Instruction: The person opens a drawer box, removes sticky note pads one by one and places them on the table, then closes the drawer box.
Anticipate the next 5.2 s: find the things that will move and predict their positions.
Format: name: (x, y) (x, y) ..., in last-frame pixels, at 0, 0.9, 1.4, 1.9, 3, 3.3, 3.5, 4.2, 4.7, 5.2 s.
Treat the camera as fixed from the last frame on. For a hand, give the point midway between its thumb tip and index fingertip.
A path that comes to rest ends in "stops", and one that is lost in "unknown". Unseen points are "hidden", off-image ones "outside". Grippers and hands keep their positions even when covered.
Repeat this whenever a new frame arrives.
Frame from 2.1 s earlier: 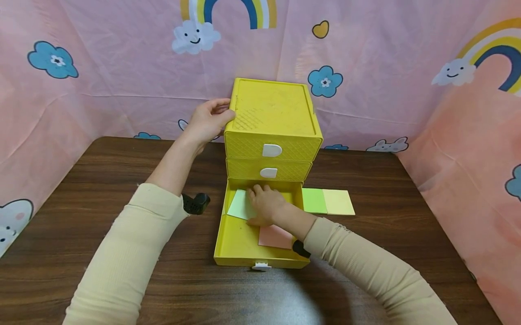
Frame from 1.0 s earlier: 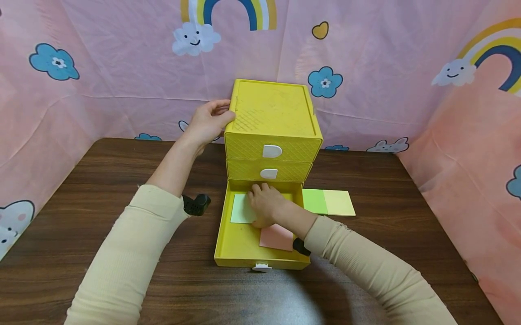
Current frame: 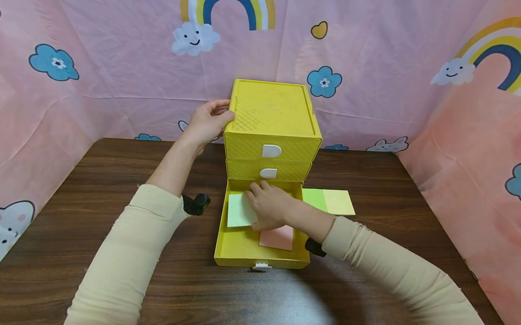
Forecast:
mint green sticky note pad: (243, 210) (264, 207) (279, 205) (299, 201) (331, 198) (338, 197) (343, 197) (356, 200) (362, 202) (368, 203)
right hand: (241, 208) (262, 206) (276, 204) (295, 201) (326, 198) (333, 198) (337, 197) (351, 199) (357, 201) (363, 203)

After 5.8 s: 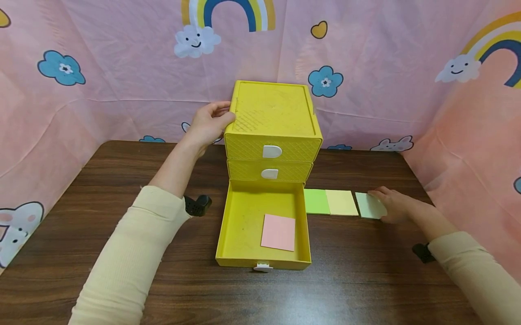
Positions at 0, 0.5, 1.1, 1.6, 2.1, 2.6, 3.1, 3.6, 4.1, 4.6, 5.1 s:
right hand: (366, 206) (363, 204) (360, 202) (359, 203) (358, 203) (357, 200) (350, 194) (340, 191) (326, 194) (312, 200) (300, 205)

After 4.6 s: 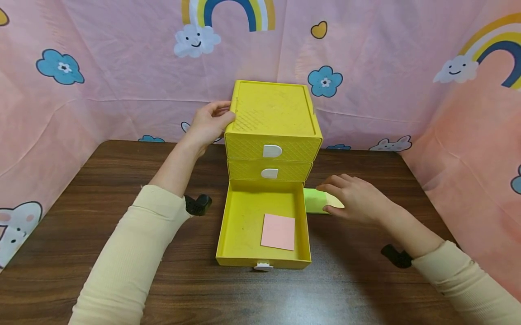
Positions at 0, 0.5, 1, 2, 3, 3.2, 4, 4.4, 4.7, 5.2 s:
pink sticky note pad: (278, 232) (278, 232) (278, 232) (278, 232) (278, 232) (278, 232) (270, 240) stops
right hand: (312, 200) (300, 204) (287, 208) (262, 217) (251, 229) (251, 230) (252, 231) stops

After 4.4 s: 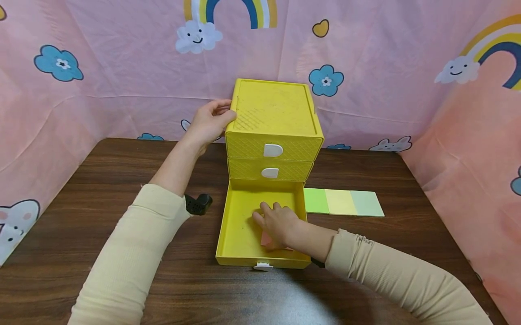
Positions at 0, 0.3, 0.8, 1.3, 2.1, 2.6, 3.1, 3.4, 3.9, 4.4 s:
pink sticky note pad: (269, 239) (269, 239) (270, 237) (269, 234) (275, 228) (282, 225) (294, 219) (304, 215) (320, 209) (335, 204)
right hand: (253, 231) (252, 229) (255, 230) (254, 231) (260, 224) (266, 221) (280, 216) (289, 213) (304, 206) (318, 200)

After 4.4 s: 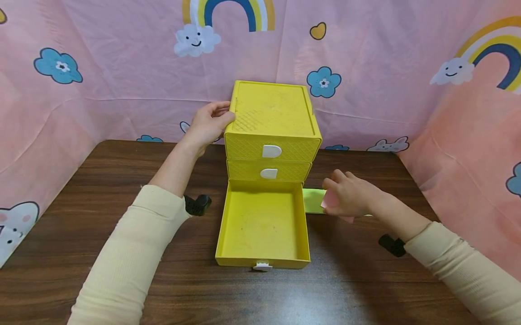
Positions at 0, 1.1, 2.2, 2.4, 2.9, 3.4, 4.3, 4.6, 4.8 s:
pink sticky note pad: (334, 204) (358, 206) (379, 205) (383, 205) (388, 204) stops
right hand: (316, 200) (337, 197) (359, 193) (363, 192) (369, 190) (374, 190) stops

